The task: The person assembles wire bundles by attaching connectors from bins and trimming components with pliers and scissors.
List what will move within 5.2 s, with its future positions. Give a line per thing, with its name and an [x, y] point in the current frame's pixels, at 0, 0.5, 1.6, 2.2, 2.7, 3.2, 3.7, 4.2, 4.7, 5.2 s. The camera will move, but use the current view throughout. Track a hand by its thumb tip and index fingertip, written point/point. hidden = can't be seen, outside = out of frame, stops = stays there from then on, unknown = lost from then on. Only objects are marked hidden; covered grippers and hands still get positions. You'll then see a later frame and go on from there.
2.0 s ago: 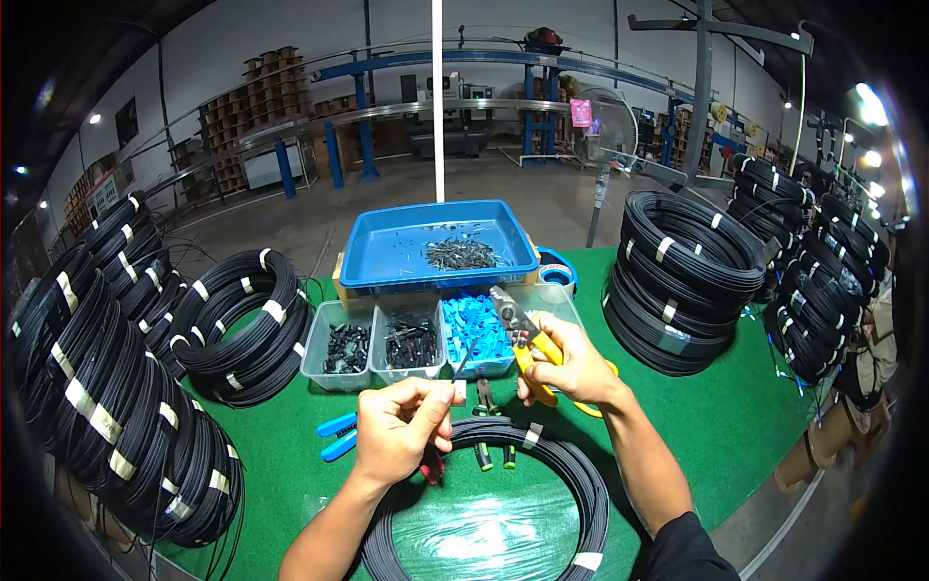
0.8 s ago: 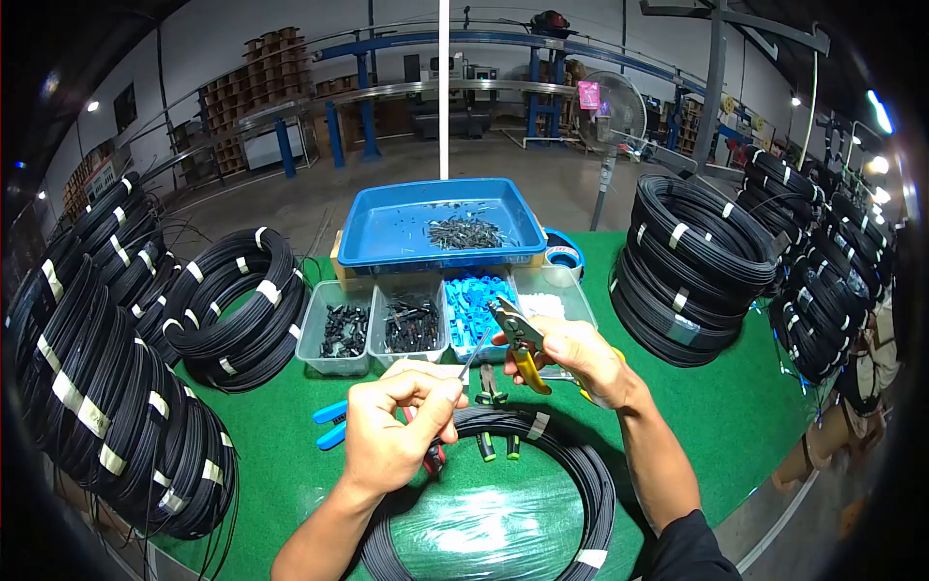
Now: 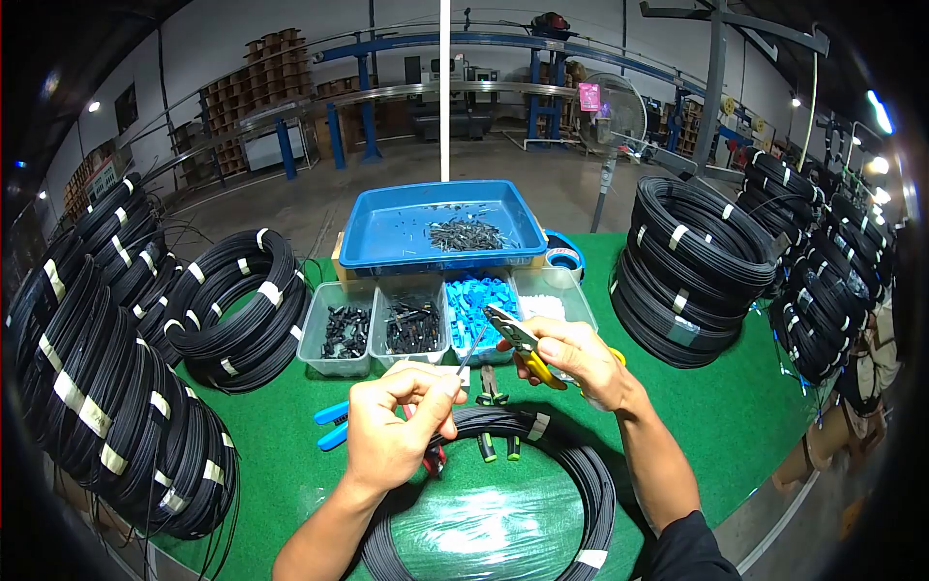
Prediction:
yellow-handled wire stripper: [524, 346] [523, 346] [536, 334] [591, 288] [510, 211] [501, 212] [571, 309] [563, 402] [569, 444] [569, 444]
black cable with free end: [463, 369] [462, 369] [475, 372] [457, 372] [449, 276] [429, 283] [428, 353] [447, 372] [448, 369] [453, 391]
left hand: [451, 383]/[459, 395] [451, 381]/[456, 396] [463, 394]/[468, 409] [454, 380]/[460, 393] [450, 268]/[457, 287] [426, 282]/[436, 302] [423, 362]/[434, 378] [454, 379]/[459, 374] [455, 390]/[446, 379] [444, 389]/[426, 347]
right hand: [540, 343]/[508, 352] [533, 345]/[509, 357] [540, 345]/[517, 348] [573, 311]/[575, 296] [518, 238]/[520, 235] [506, 239]/[508, 225] [565, 313]/[550, 318] [554, 417]/[551, 379] [483, 392]/[469, 367] [489, 418]/[474, 401]

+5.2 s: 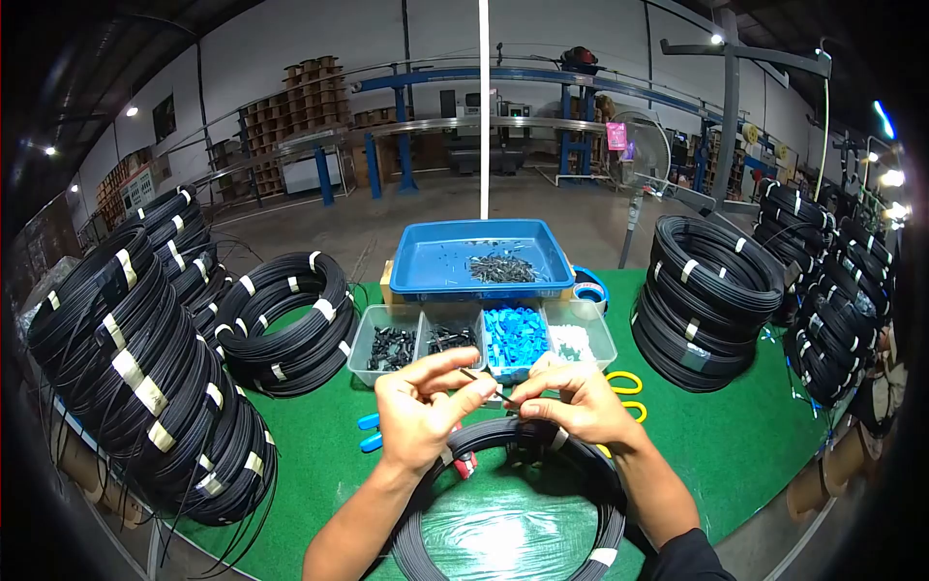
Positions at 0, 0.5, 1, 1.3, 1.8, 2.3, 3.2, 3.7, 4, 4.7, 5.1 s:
black cable with free end: [493, 391] [527, 388] [525, 389] [515, 393] [525, 397] [524, 405] [498, 384] [501, 370] [514, 369] [514, 380] [517, 385]
left hand: [488, 386]/[474, 354] [438, 364]/[395, 297] [435, 366]/[405, 310] [465, 392]/[448, 325] [470, 399]/[434, 313] [444, 397]/[394, 305] [415, 337]/[367, 289] [444, 356]/[388, 296] [476, 382]/[425, 318] [497, 395]/[456, 334] [505, 400]/[464, 344]
right hand: [521, 415]/[510, 401] [543, 397]/[537, 392] [542, 396]/[537, 393] [540, 401]/[534, 396] [543, 401]/[538, 403] [540, 414]/[537, 418] [551, 425]/[553, 415] [535, 374]/[530, 363] [537, 379]/[532, 363] [534, 388]/[528, 368] [535, 394]/[530, 378]

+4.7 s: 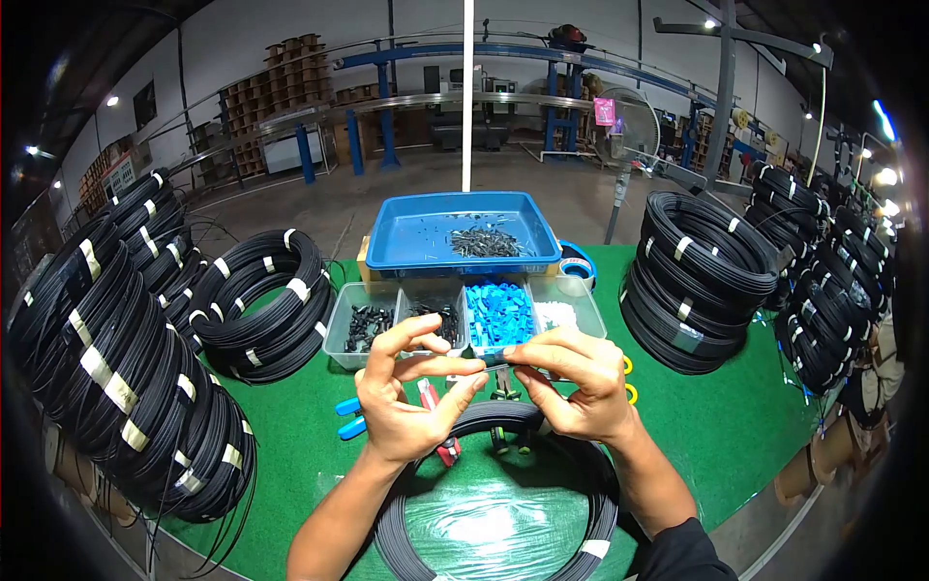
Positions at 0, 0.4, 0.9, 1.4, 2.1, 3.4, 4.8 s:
black cable with free end: [498, 365] [501, 371] [510, 356] [499, 378] [498, 387] [502, 363] [499, 364]
left hand: [479, 381]/[431, 314] [488, 387]/[441, 325] [457, 376]/[434, 322] [460, 384]/[456, 342] [468, 385]/[466, 363] [468, 384]/[465, 360] [438, 366]/[434, 358]
right hand: [520, 374]/[514, 352] [521, 380]/[516, 363] [532, 354]/[531, 349] [517, 378]/[518, 371] [517, 382]/[515, 383] [520, 371]/[519, 360] [523, 376]/[518, 361]

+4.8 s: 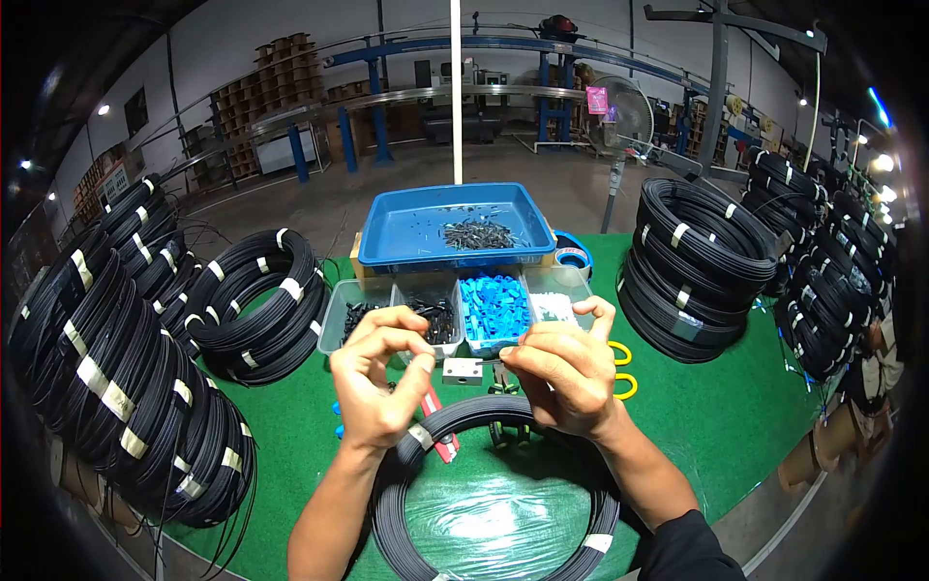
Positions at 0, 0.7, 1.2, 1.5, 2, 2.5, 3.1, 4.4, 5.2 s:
black cable with free end: [492, 359] [494, 362] [504, 351] [503, 362] [503, 370] [496, 375] [495, 376] [509, 391] [510, 388]
left hand: [429, 362]/[425, 354] [432, 370]/[431, 354] [419, 367]/[412, 357] [466, 383]/[415, 324] [456, 380]/[417, 335] [472, 387]/[435, 341] [473, 389]/[437, 344] [497, 407]/[477, 384] [485, 399]/[467, 376]
right hand: [518, 370]/[511, 355] [519, 370]/[508, 362] [521, 353]/[525, 344] [521, 362]/[522, 361] [522, 368]/[524, 369] [516, 374]/[517, 374] [514, 377]/[517, 375] [533, 384]/[529, 396] [536, 380]/[530, 391]

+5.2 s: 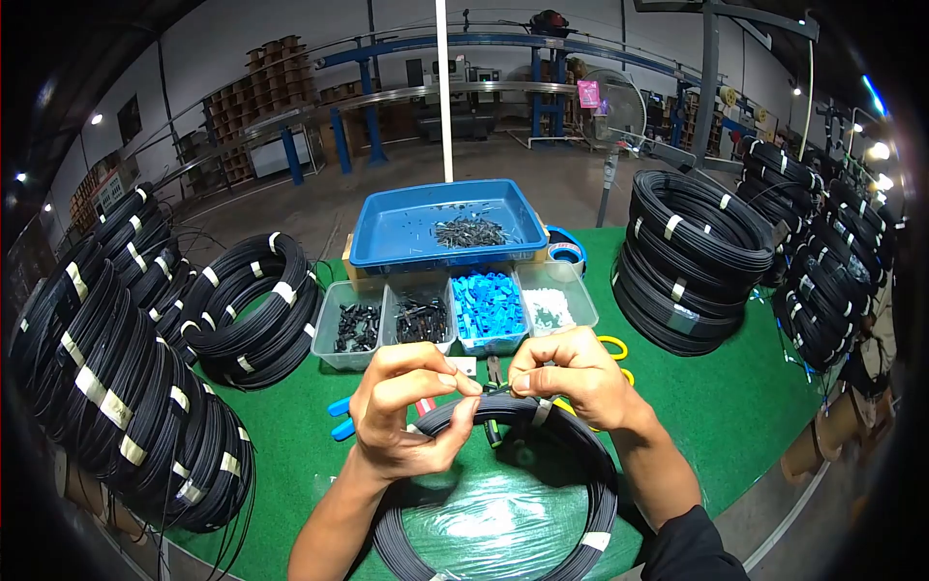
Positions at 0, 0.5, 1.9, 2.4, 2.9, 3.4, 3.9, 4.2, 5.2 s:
black cable with free end: [498, 388] [501, 384] [489, 363] [480, 380] [487, 378] [514, 342] [439, 292] [438, 287] [428, 287]
left hand: [473, 399]/[451, 377] [468, 404]/[438, 372] [418, 375]/[361, 342] [454, 389]/[420, 372] [453, 392]/[411, 363] [383, 352]/[335, 329] [392, 313]/[398, 306] [402, 319]/[411, 316] [432, 321]/[434, 314]
right hand: [524, 379]/[519, 390] [527, 374]/[524, 385] [507, 367]/[510, 364] [500, 381]/[502, 379] [506, 378]/[510, 379] [531, 342]/[533, 338] [458, 291]/[465, 291] [456, 286]/[461, 286] [443, 286]/[448, 288]

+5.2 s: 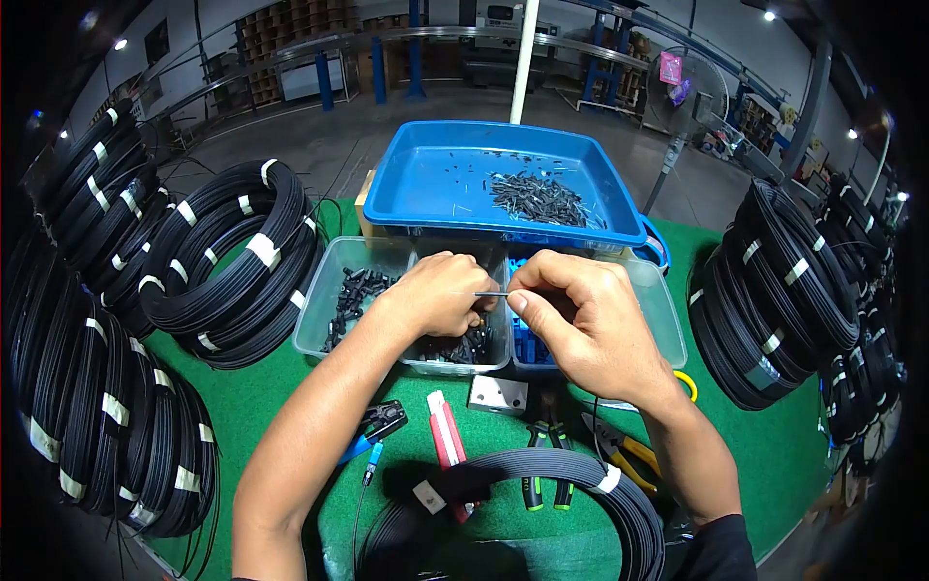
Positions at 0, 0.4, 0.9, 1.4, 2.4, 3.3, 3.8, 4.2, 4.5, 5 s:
black cable with free end: [495, 293] [488, 301] [647, 392] [612, 513] [636, 547] [625, 548] [660, 502] [717, 451] [715, 461] [742, 447]
small black connector: hidden hidden [488, 354] [576, 505] [614, 569] [601, 570] [596, 575] [602, 558] [597, 567] [606, 568]
left hand: [472, 317]/[477, 307] [471, 322]/[476, 313] [504, 361]/[501, 282] [566, 518]/[552, 486] outside/[605, 577] [565, 580]/[594, 570] [576, 578]/[649, 558] [563, 562]/[656, 545] [568, 569]/[650, 556] [577, 571]/[604, 568]
right hand: [525, 300]/[528, 301] [518, 310]/[523, 306] [652, 385]/[656, 358] [610, 516]/[620, 512] [638, 547]/[651, 534] [630, 548]/[642, 536] [673, 505]/[675, 498] [703, 487]/[717, 452] [715, 481]/[723, 462] [729, 481]/[733, 456]

